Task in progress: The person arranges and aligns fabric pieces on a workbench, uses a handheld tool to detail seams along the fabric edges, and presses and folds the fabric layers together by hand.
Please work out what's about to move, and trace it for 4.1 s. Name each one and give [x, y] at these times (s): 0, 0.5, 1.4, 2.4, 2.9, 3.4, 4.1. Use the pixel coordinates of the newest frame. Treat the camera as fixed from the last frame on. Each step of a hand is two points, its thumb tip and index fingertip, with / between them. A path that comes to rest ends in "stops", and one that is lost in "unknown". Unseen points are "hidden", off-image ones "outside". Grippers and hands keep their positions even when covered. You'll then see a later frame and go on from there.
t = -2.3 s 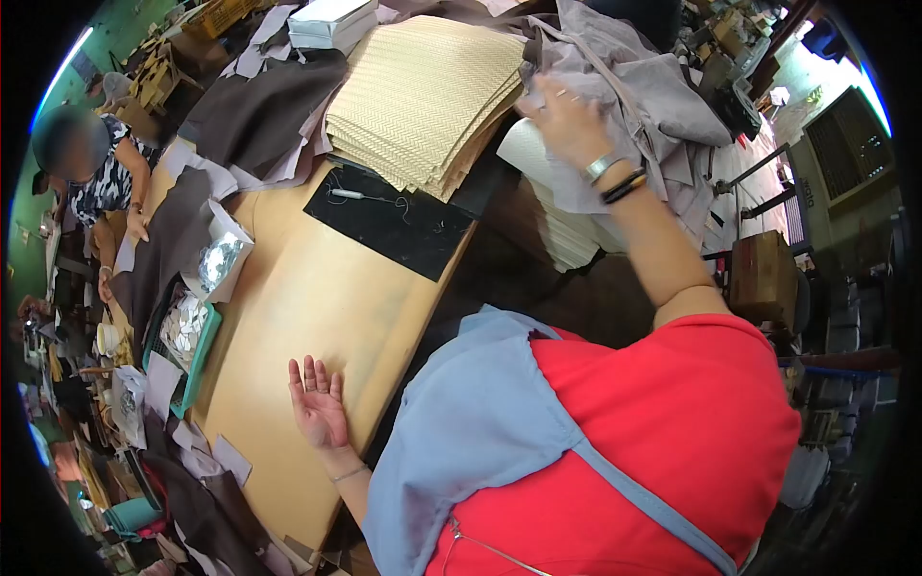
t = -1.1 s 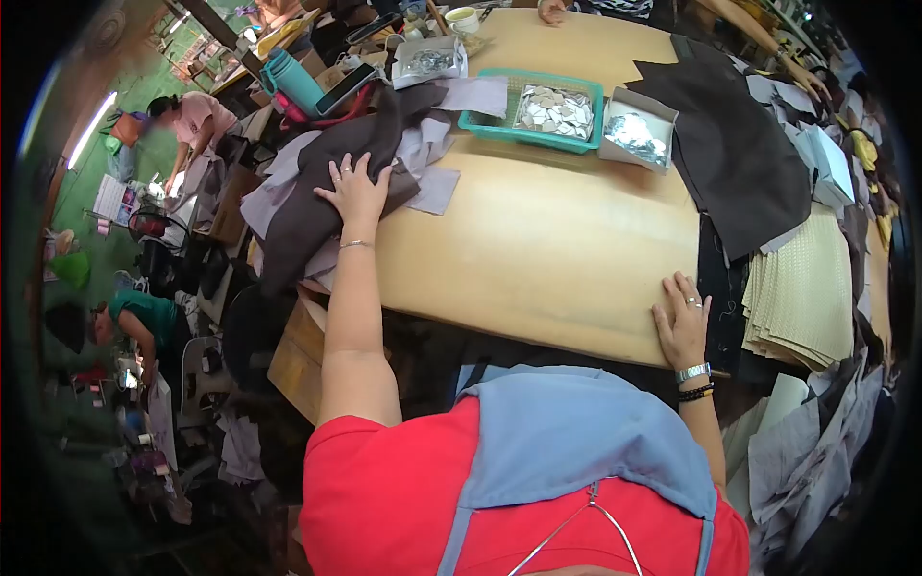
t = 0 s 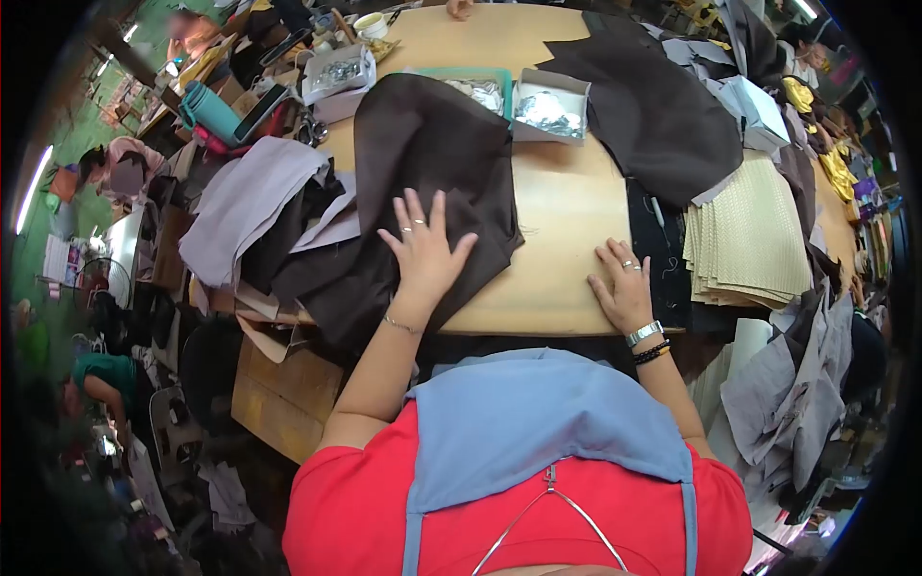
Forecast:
dark brown and lavender sewn fabric piece: [418, 202] [435, 226] [514, 232] [503, 246] [517, 239] [523, 239] [570, 251]
left hand: [470, 234]/[437, 194] [548, 279]/[555, 257] [403, 224]/[369, 206] [378, 213]/[362, 210] [561, 346]/[566, 333] [536, 335]/[523, 259] [440, 240]/[438, 224]
right hand: [593, 279]/[601, 251] [551, 292]/[554, 251] [657, 249]/[658, 240] [613, 264]/[615, 243] [628, 237]/[600, 229] [610, 242]/[601, 231] [654, 215]/[623, 203]

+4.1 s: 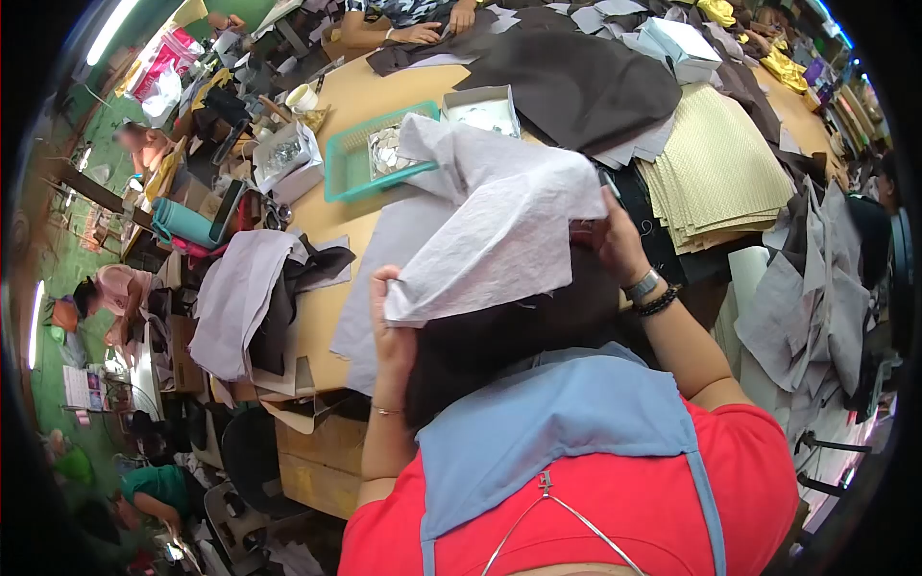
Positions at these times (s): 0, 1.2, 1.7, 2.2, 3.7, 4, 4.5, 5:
dark brown and lavender sewn fabric piece: [483, 266] [410, 277] [416, 290] [417, 290] [413, 291] [408, 289] [386, 305] [409, 295]
left hand: [404, 285]/[399, 271] [275, 250]/[247, 224] [486, 301]/[468, 260] [450, 284]/[452, 292] [502, 249]/[502, 243] [464, 242]/[464, 239] [264, 309]/[266, 294] [421, 201]/[420, 197]
right hand: [600, 190]/[568, 189] [535, 190]/[533, 183] [568, 218]/[571, 189] [579, 235]/[568, 212] [531, 261]/[517, 238] [513, 275]/[510, 225] [393, 319]/[364, 292] [506, 235]/[503, 232]

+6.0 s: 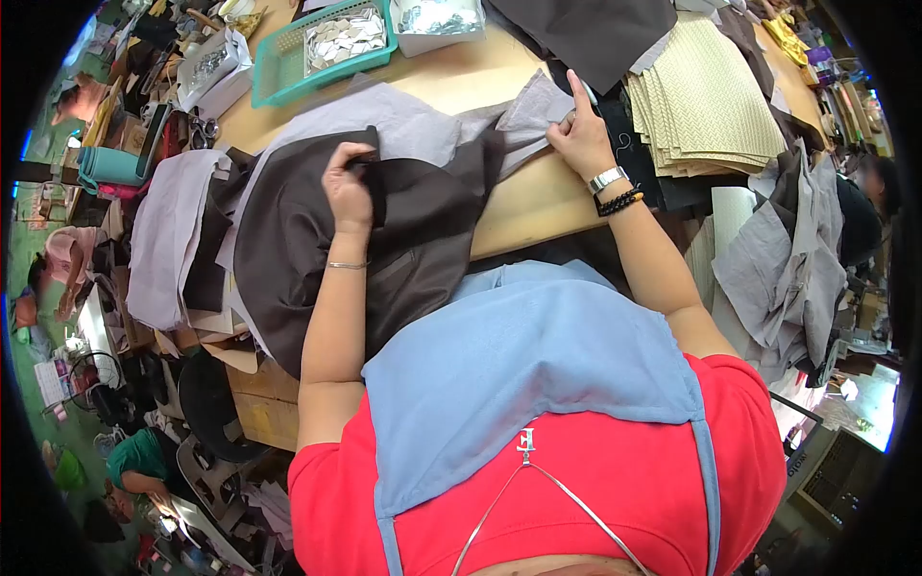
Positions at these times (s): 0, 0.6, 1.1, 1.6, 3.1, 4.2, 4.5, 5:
dark brown and lavender sewn fabric piece: [375, 216] [371, 216] [357, 221] [366, 211] [364, 211] [356, 216] [358, 208] [350, 227]
left hand: [353, 169]/[368, 149] [421, 135]/[407, 125] [431, 115]/[432, 101] [448, 102]/[442, 103] [442, 153]/[441, 148] [465, 158]/[458, 139] [460, 165]/[444, 140] [448, 172]/[423, 149]
right hand: [553, 126]/[573, 72] [554, 133]/[541, 114] [527, 129]/[516, 115] [542, 134]/[531, 122] [491, 200]/[488, 190] [484, 209]/[468, 167] [482, 199]/[475, 172] [548, 126]/[552, 119]

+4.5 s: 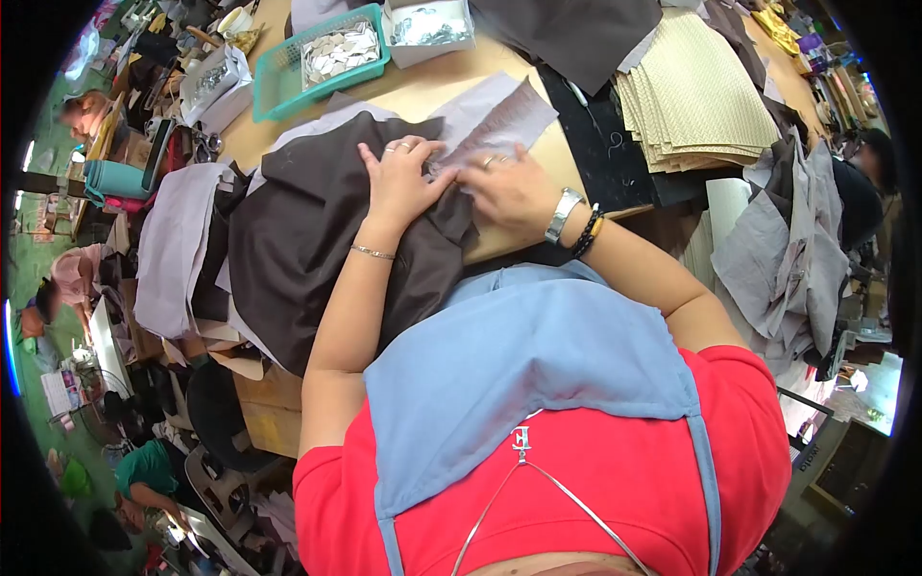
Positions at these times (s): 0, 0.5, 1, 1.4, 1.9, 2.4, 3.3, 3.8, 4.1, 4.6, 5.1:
dark brown and lavender sewn fabric piece: [357, 216] [350, 234] [345, 231] [345, 229] hidden hidden [345, 229] [349, 219] stops
gray-handled seam tool: [579, 96] [579, 96] [567, 80] [518, 102] [489, 121] [512, 103] [518, 99] [540, 79] [563, 65] [535, 84] [532, 84]
left hand: [454, 171]/[438, 148] [444, 179]/[418, 157] [444, 167]/[423, 148] [461, 176]/[434, 137] unknown
right hand: [477, 203]/[469, 177] [538, 129]/[542, 122] [569, 112]/[568, 94] [492, 120]/[498, 109] [471, 140]/[478, 130] [488, 119]/[495, 110] [500, 109]/[506, 101] [523, 88]/[531, 83] [545, 74]/[553, 70] [510, 98]/[517, 93] [510, 99]/[518, 95]

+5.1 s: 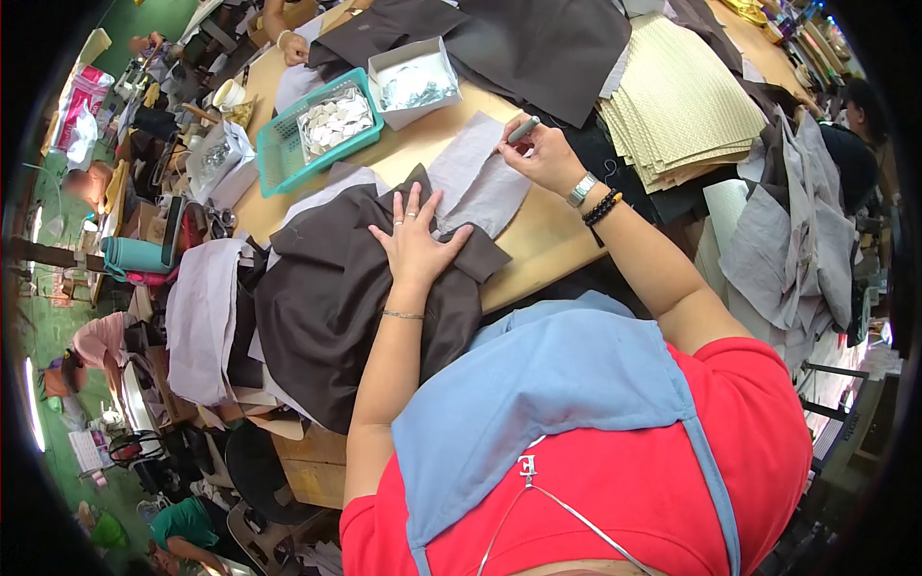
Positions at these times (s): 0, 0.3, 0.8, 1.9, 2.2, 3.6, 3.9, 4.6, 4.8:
gray-handled seam tool: [520, 131] [514, 137] [525, 128] [509, 143] [502, 149] [495, 172] stops
right hand: [502, 149]/[509, 144] [497, 153]/[505, 145] [512, 140]/[518, 132] [492, 160]/[497, 152] [483, 173]/[485, 162] [475, 189]/[477, 183] stops

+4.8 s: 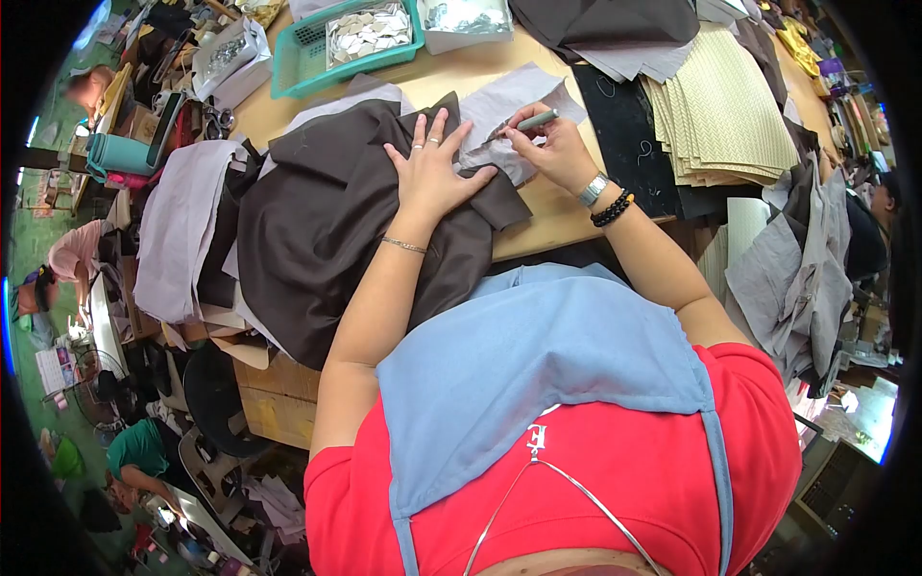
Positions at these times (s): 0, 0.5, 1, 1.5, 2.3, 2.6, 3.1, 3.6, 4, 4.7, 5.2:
gray-handled seam tool: [533, 121] [534, 121] [525, 122] [515, 120] [522, 115] [524, 116] [509, 121] [515, 121] [621, 104] [621, 115] [621, 115]
right hand: [508, 136]/[512, 128] [509, 135]/[512, 128] [502, 136]/[506, 130] [492, 132]/[495, 130] [497, 124]/[502, 124] [500, 126]/[504, 126] [488, 132]/[492, 131] [513, 124]/[509, 125] [611, 123]/[611, 112] [516, 167]/[512, 129] [522, 138]/[522, 129]

